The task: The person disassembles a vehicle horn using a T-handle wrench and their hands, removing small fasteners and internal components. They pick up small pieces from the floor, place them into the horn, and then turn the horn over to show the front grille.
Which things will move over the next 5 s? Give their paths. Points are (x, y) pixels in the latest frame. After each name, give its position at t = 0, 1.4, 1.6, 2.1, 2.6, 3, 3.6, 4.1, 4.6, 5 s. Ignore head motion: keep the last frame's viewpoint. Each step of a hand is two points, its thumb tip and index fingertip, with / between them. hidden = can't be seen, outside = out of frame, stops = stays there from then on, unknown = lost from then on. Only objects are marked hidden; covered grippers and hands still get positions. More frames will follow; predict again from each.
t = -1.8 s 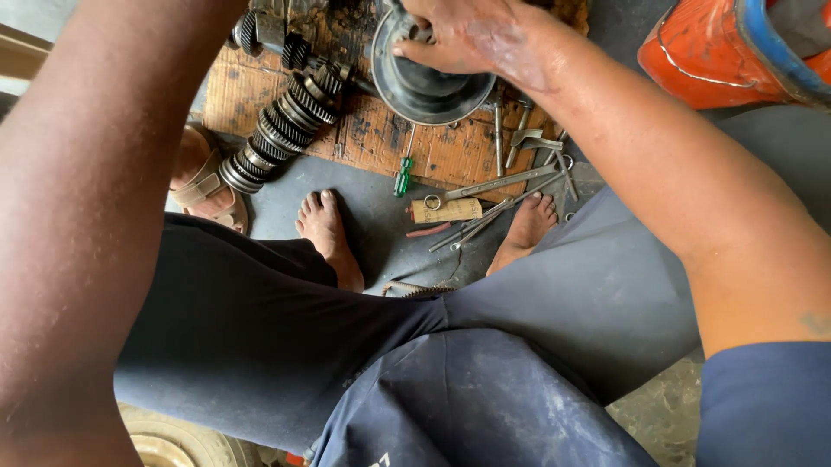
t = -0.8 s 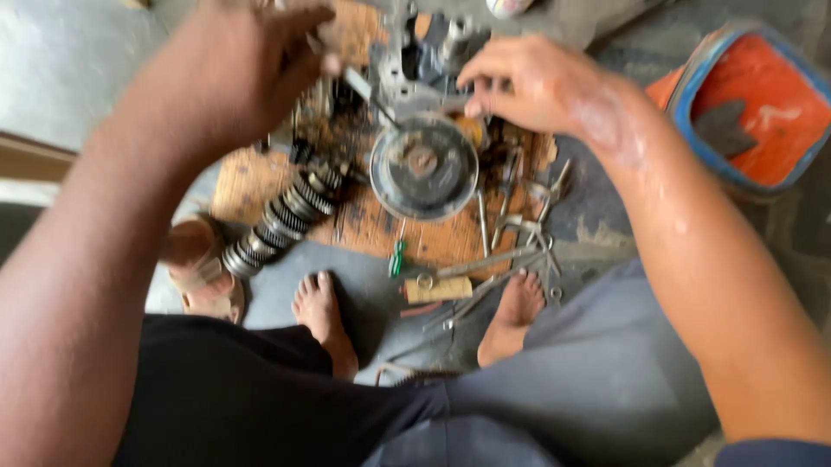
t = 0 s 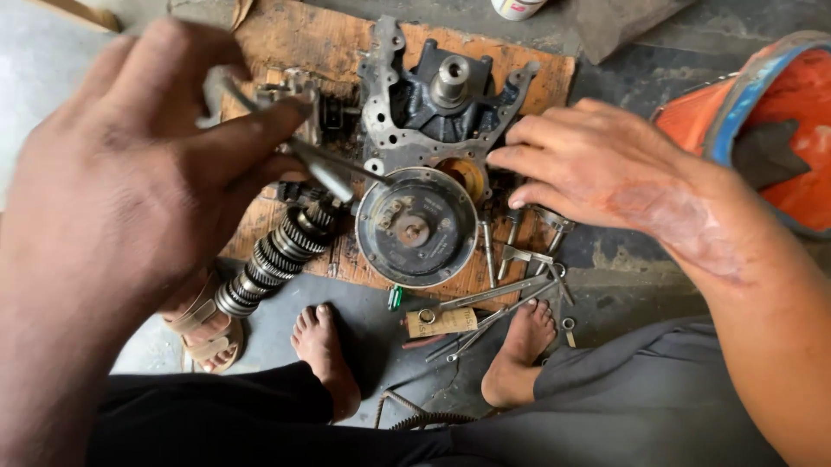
metal T-handle socket wrench: (318, 158) hidden (353, 206) (332, 219) (331, 217) (336, 223) (338, 226) (344, 223) (345, 215) (337, 216)
right hand: (519, 205)/(503, 158) (438, 284)/(406, 234) (441, 282)/(411, 230) (481, 207)/(442, 143) (479, 224)/(446, 186) (492, 205)/(432, 200) (476, 218)/(410, 211) (487, 214)/(424, 211) (493, 205)/(445, 205) (505, 226)/(469, 240)

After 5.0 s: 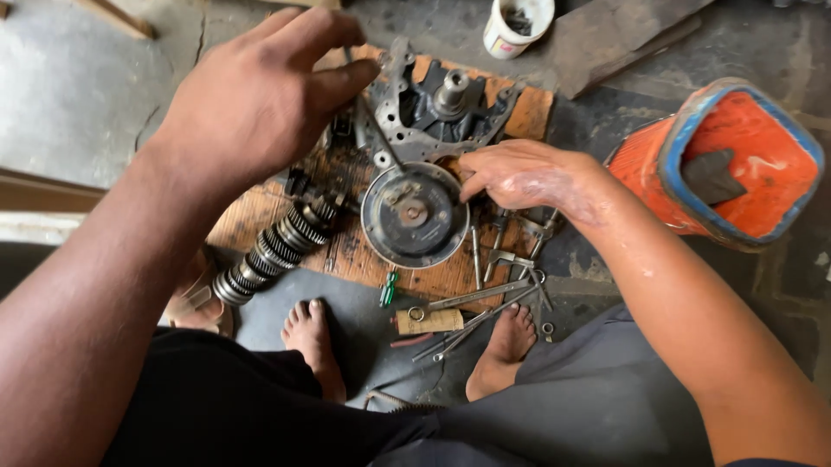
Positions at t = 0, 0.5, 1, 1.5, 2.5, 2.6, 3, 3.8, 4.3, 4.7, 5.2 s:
metal T-handle socket wrench: (367, 114) (370, 116) (375, 117) (367, 118) (378, 117) (383, 114) (408, 130) (390, 159) (382, 225) (336, 244) (370, 267)
round black metal vehicle horn: (414, 215) (414, 215) (414, 215) (414, 215) (414, 215) (414, 215) (414, 215) (430, 232) (415, 248) (411, 239) (408, 219)
left hand: (337, 98)/(371, 74) (355, 107)/(382, 59) (377, 104)/(359, 67) (361, 46)/(366, 46) (400, 98)/(391, 94) (403, 96)/(396, 94) (375, 135)/(367, 117) (404, 247)/(374, 203) (382, 234)/(379, 235) (401, 246)/(400, 240) (436, 240)/(439, 239)
right hand: (495, 185)/(464, 199) (441, 239)/(402, 208) (442, 259)/(385, 196) (431, 262)/(381, 196) (427, 233)/(396, 165) (415, 212)/(402, 133) (442, 113)/(421, 84) (373, 73)/(304, 101) (378, 184)/(316, 131) (349, 233)/(286, 220) (387, 235)/(353, 241)

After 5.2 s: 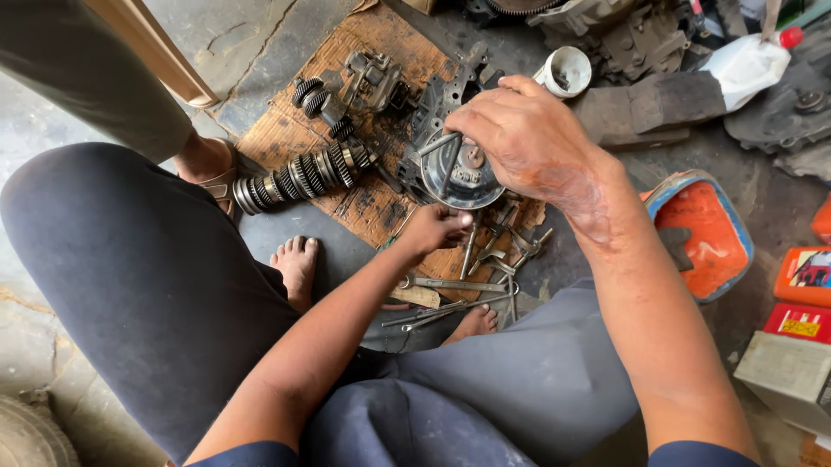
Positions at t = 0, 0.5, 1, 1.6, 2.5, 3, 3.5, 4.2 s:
metal T-handle socket wrench: (453, 156) (486, 146) (498, 138) (491, 122) (468, 116) (469, 113) (449, 105) (451, 95)
round black metal vehicle horn: (465, 165) (482, 140) stops
left hand: (460, 212)/(461, 215) (405, 240)/(398, 223) (411, 228)/(411, 225) (447, 194)/(452, 190) (458, 176)/(459, 173) (454, 174)/(456, 165) (455, 180)/(457, 172) (452, 184)/(448, 169)
right hand: (478, 136)/(455, 124) (513, 133)/(488, 118) (524, 126)/(502, 108) (507, 147)/(497, 131) (624, 185)/(621, 175) (533, 178)/(539, 171) (507, 239)/(507, 226) (437, 200)/(440, 190)

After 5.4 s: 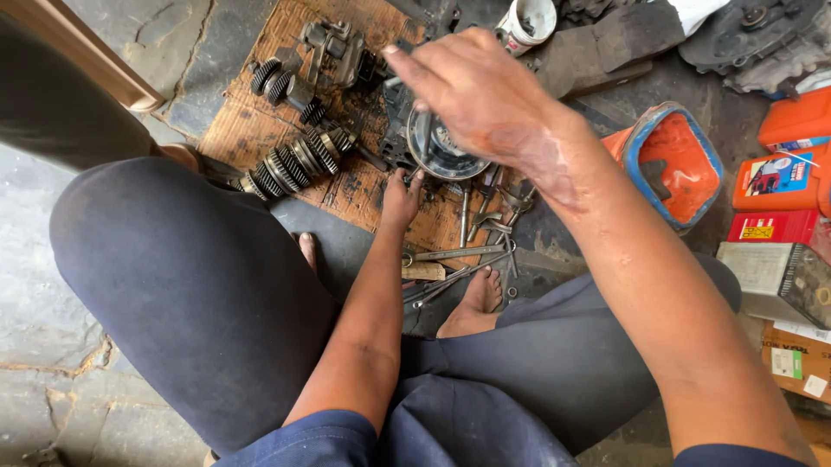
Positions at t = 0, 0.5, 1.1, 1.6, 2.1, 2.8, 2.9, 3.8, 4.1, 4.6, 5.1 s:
metal T-handle socket wrench: (425, 117) (438, 127) (453, 114) (475, 118) (479, 131) (459, 108) (454, 107) (457, 89) (455, 80) (462, 71) (455, 67)
green-handled screwdriver: hidden hidden hidden (415, 174) (414, 172) (423, 173) (422, 173) (411, 162) (409, 162) (400, 154) (403, 146)
left hand: (420, 172)/(406, 171) (426, 172)/(414, 173) (426, 171)/(416, 174) (424, 168)/(418, 170) (421, 159)/(412, 168) (433, 173)/(425, 174) (434, 174)/(425, 176) (433, 167)/(415, 164) (427, 161)/(410, 161) (391, 162)/(387, 154) (391, 150)/(383, 149)
right hand: (427, 104)/(397, 56) (418, 125)/(446, 98) (504, 105)/(478, 105) (552, 46)/(510, 47) (522, 86)/(502, 38) (507, 70)/(458, 50) (488, 79)/(449, 53) (469, 110)/(466, 91) (483, 105)/(462, 86) (493, 91)/(473, 77) (495, 94)/(473, 76)

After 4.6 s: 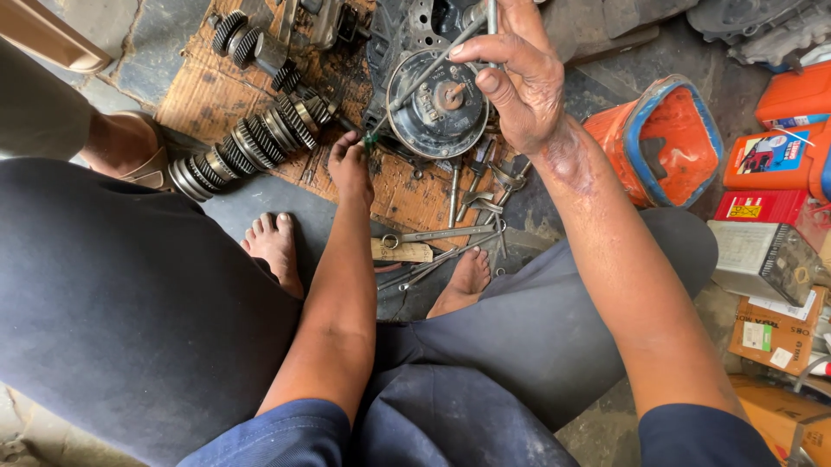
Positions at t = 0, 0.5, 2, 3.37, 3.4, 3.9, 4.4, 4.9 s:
metal T-handle socket wrench: (444, 60) (437, 55) (417, 61) (398, 61) (399, 62) (407, 55) (425, 61) (431, 65)
left hand: (362, 144)/(357, 134) (362, 131)/(353, 129) (360, 130)/(360, 130) (360, 131)/(368, 135) (360, 130)/(368, 135) (361, 128)/(370, 135) stops
right hand: (479, 86)/(456, 67) (481, 90)/(457, 66) outside (443, 7)/outside (445, 7)/outside (445, 33)/(419, 34) (520, 27)/outside outside/(493, 12)

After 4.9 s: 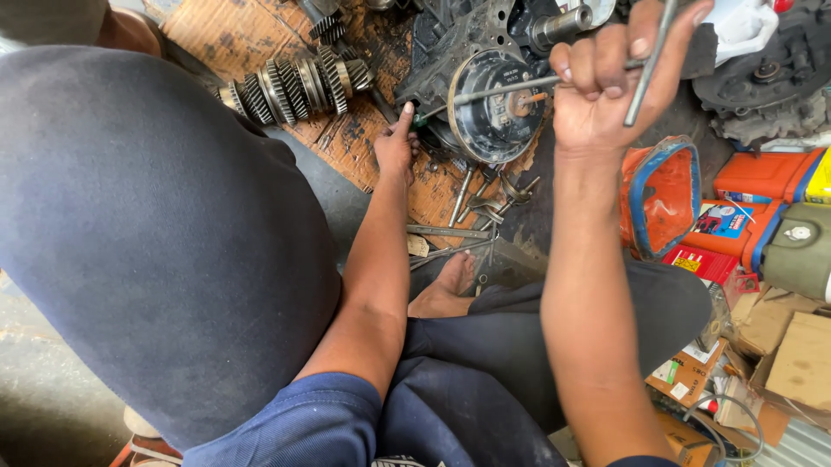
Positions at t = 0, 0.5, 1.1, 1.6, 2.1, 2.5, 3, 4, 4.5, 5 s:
metal T-handle socket wrench: (552, 79) (546, 65) (599, 55) (606, 114) (602, 143) (625, 153) (593, 162) (579, 182) (532, 236) (473, 225)
green-handled screwdriver: (423, 118) (419, 119) (420, 119) (418, 120) (398, 123) (381, 175) stops
left hand: (408, 106)/(407, 124) (404, 107)/(404, 127) (404, 107)/(403, 126) (403, 105)/(402, 125) (384, 110)/(387, 122) (382, 142)/(375, 135) (394, 120)/(402, 139) (407, 120)/(424, 129) (345, 131)/(342, 127) (364, 139)/(366, 132)
right hand: (711, 23)/(643, 55) (616, 58)/(572, 48) (715, 10)/(700, 21) (694, 73)/(696, 50) (686, 112)/(688, 92) (710, 123)/(707, 110) (676, 133)/(680, 114) (631, 161)/(637, 149) (555, 201)/(547, 191) (497, 221)/(492, 216)

